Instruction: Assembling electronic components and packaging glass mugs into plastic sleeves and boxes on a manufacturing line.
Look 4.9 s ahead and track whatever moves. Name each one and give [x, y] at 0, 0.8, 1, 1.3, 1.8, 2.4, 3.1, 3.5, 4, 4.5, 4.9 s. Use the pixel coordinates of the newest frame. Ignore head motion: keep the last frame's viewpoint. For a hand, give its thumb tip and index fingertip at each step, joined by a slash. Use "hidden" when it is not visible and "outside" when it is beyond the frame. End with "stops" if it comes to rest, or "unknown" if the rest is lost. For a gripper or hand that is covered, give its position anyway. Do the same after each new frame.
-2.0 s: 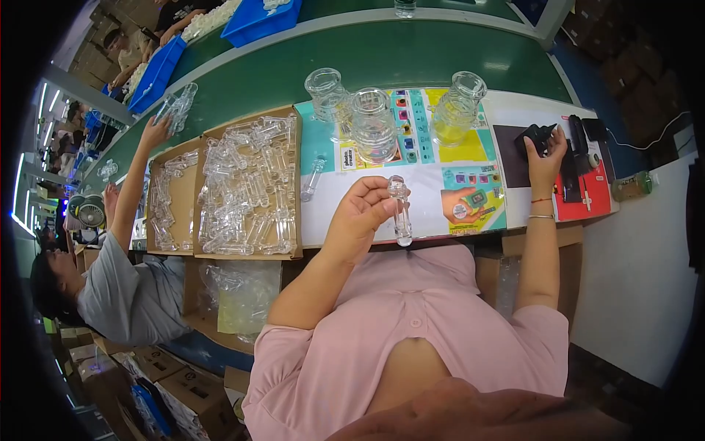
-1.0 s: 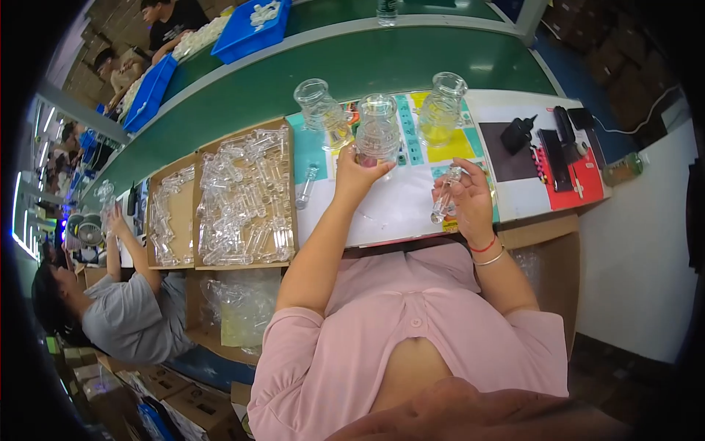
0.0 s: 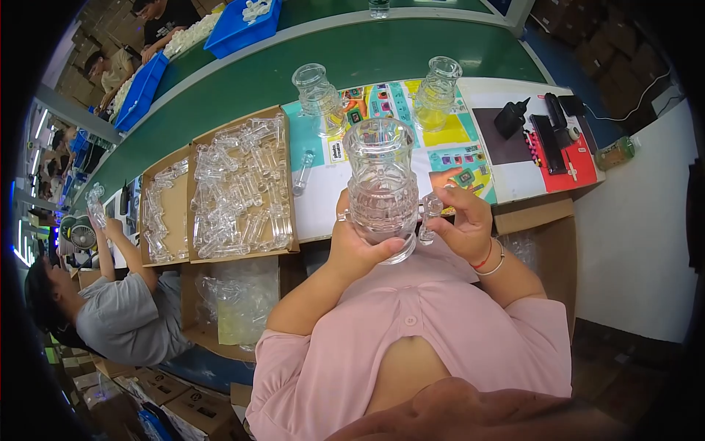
large clear glass body: [381, 190] [401, 308] [349, 223] [273, 204] [258, 229] [296, 210] [338, 213] [364, 236] [398, 292] [327, 217] [314, 173]
small clear glass arm piece: [428, 217] hidden hidden hidden [266, 258] [291, 253] [320, 254] [338, 262] hidden hidden hidden
small clear glass arm piece: [303, 173] [303, 173] [303, 173] [303, 173] [304, 178] [367, 192] [405, 221] [422, 242] [394, 209] [367, 179] [322, 130]
left hand: [403, 245]/[369, 182] [399, 316]/[405, 269] [380, 277]/[349, 212] [289, 280]/[261, 219] [263, 257]/[267, 218] [323, 256]/[299, 203] [362, 258]/[338, 201] [376, 284]/[366, 221] [397, 306]/[392, 258] [344, 232]/[311, 185] [309, 196]/[306, 183]
right hand: [427, 228]/[437, 194] [431, 261]/[380, 255] [397, 189]/[366, 150] [330, 256]/[316, 195] [318, 170]/[307, 156] [382, 201]/[371, 179] [409, 241]/[399, 203] [442, 241]/[393, 184] [433, 263]/[380, 245] [388, 191]/[376, 166] [394, 171]/[393, 154]

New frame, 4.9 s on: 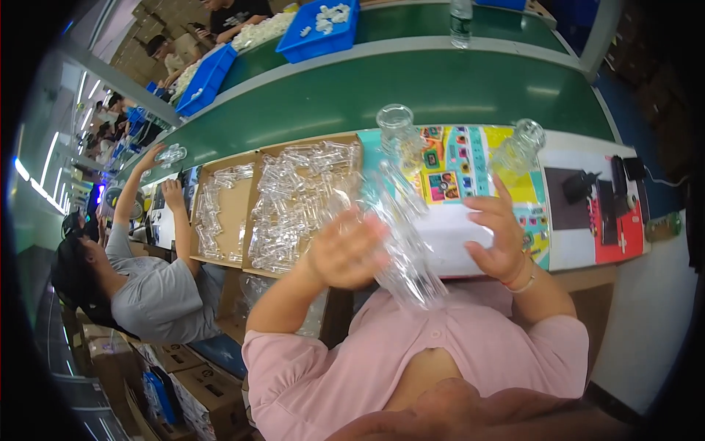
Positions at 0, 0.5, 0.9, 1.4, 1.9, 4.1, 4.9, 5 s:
black glue bottle: [578, 186] [578, 186] [578, 186] [578, 186] [578, 186] [531, 316] [523, 328] [524, 323]
large clear glass body: [394, 243] [340, 85] [308, 117] stops
small clear glass arm piece: [405, 190] [360, 138] [332, 108] [332, 108] [332, 108] [332, 108] hidden hidden
small clear glass arm piece: hidden hidden hidden hidden [258, 200] [465, 278] stops
left hand: [380, 250]/[383, 244] [367, 92]/[343, 74] [294, 125]/[289, 110] [234, 194]/[234, 188] [257, 202]/[254, 187] [446, 302]/[430, 288] [446, 308]/[427, 295] [445, 306]/[428, 296]
right hand: [466, 240]/[470, 226] [492, 255]/[490, 250] [490, 253]/[489, 248] [485, 251]/[484, 246] [500, 252]/[499, 246] [551, 325]/[555, 274] [534, 334]/[554, 288] [538, 328]/[548, 282]

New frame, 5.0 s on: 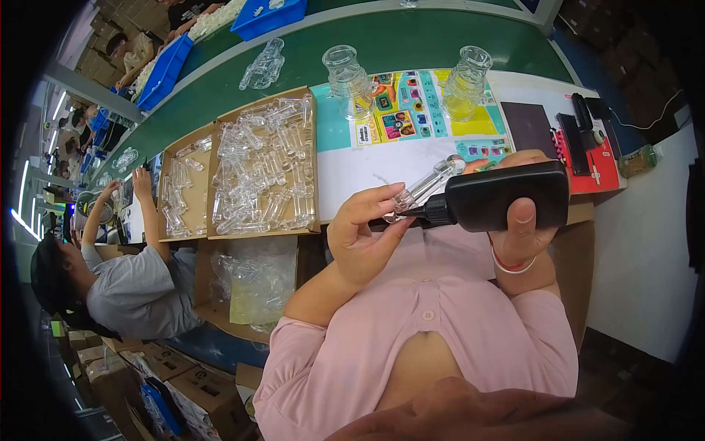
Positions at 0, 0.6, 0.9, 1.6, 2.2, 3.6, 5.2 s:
black glue bottle: [498, 200] [495, 237] [494, 247] [485, 274] [495, 263] [498, 148] [491, 159]
small clear glass arm piece: [424, 186] [410, 191] [397, 205] [402, 217] [405, 214] [358, 149] [358, 149]
left hand: [411, 222]/[388, 205] [400, 216]/[395, 199] [409, 225]/[392, 191] [403, 230]/[387, 194] [402, 231]/[384, 200] [315, 172]/[309, 149] [397, 201]/[394, 189]
right hand: [517, 207]/[515, 166] [483, 252]/[520, 208] [478, 272]/[525, 237] [482, 307]/[522, 269] [496, 301]/[534, 255] [508, 135]/[494, 138] [509, 142]/[498, 148]

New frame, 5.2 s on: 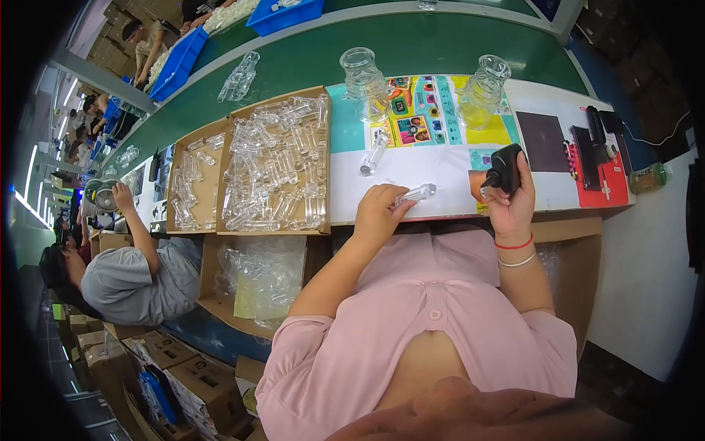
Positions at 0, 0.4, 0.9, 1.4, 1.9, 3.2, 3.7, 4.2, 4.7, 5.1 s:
black glue bottle: [503, 169] [505, 169] [507, 218] [506, 239] [510, 218] [506, 287] [488, 301] [495, 289] [549, 144] [567, 124]
small clear glass arm piece: [412, 196] [428, 198] [436, 195] [434, 196] [436, 201] [421, 235] [415, 229] [422, 220] [434, 213] [437, 210]
left hand: [408, 206]/[405, 194] [419, 214]/[411, 189] [426, 232]/[402, 209] [425, 236]/[403, 215] [424, 235]/[407, 217] [420, 254]/[409, 216] [420, 248]/[401, 215] [414, 240]/[401, 218] [427, 224]/[416, 194] [425, 191]/[422, 173]
right hand: [522, 155]/[511, 160] [531, 154]/[510, 150] [530, 227]/[525, 184] [520, 260]/[536, 203] [531, 226]/[526, 189] [504, 318]/[545, 281] [482, 320]/[517, 309] [486, 319]/[522, 295] [573, 152]/[565, 136] [573, 136]/[566, 128]

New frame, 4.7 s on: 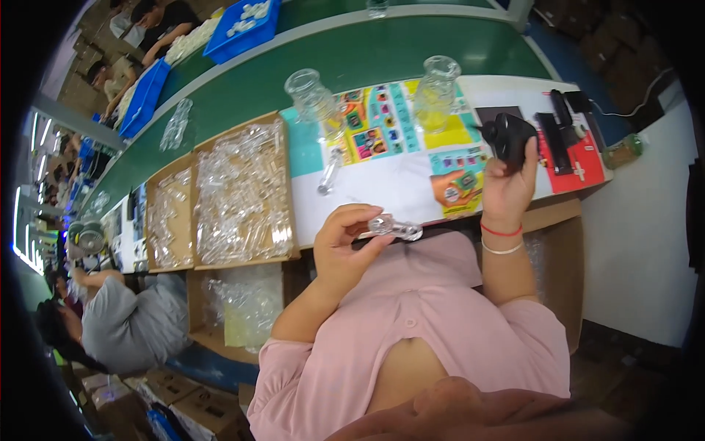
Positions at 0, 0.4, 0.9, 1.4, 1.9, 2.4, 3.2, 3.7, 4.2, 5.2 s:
black glue bottle: [510, 139] [530, 113] [515, 111] stops
large clear glass body: [436, 94] [436, 94] [436, 94] [436, 94] [436, 94] [433, 140] [402, 210] [410, 313] [283, 210] [307, 217]
small clear glass arm piece: [331, 172] [331, 172] [331, 172] [331, 172] [331, 172] [331, 172] [331, 172] [331, 172] [331, 172] [373, 191]
small clear glass arm piece: [393, 228] [400, 223] [407, 207] [419, 188] [480, 171] [483, 179] [444, 238] [402, 267] [361, 264] [290, 256]
left hand: [389, 239]/[372, 213] [385, 206]/[380, 187] [398, 192]/[398, 179] [416, 177]/[415, 172] [442, 138]/[414, 112] [439, 179]/[413, 132] [406, 269]/[394, 192] [397, 323]/[399, 274] [302, 282]/[260, 234] [328, 256]/[298, 210]
right hand: [537, 144]/[527, 128] [538, 124]/[530, 117] [505, 113]/[520, 108] [524, 119]/[551, 109] [496, 163]/[493, 142] [500, 176]/[494, 150] [476, 227]/[450, 176] [435, 264]/[373, 247] [340, 263]/[330, 207] [382, 196]/[373, 177]

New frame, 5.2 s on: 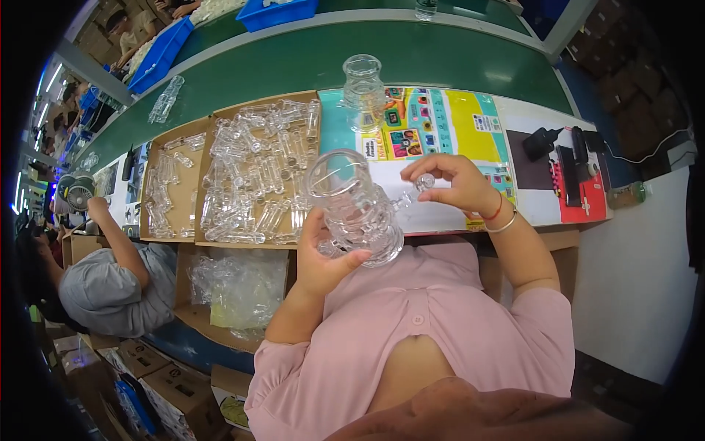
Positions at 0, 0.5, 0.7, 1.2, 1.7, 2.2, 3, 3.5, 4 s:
large clear glass body: [355, 208] [390, 219] [405, 223] [444, 295] [440, 276] [410, 252] [304, 42] [272, 50] [272, 50]
small clear glass arm piece: [412, 192] [442, 227] [446, 233] [441, 222] [435, 211] [429, 198] [324, 82] [287, 49] [287, 49]
small clear glass arm piece: [328, 247] [351, 254] [361, 256] [358, 257] [356, 257] [353, 258] [279, 112] [255, 60] [255, 60]
right hand: [422, 199]/[416, 179] [441, 241]/[438, 209] [441, 247]/[442, 215] [487, 264]/[443, 224] [459, 242]/[409, 235] [441, 216]/[438, 198] [455, 220]/[454, 211] [461, 218]/[458, 209] [464, 216]/[462, 207]

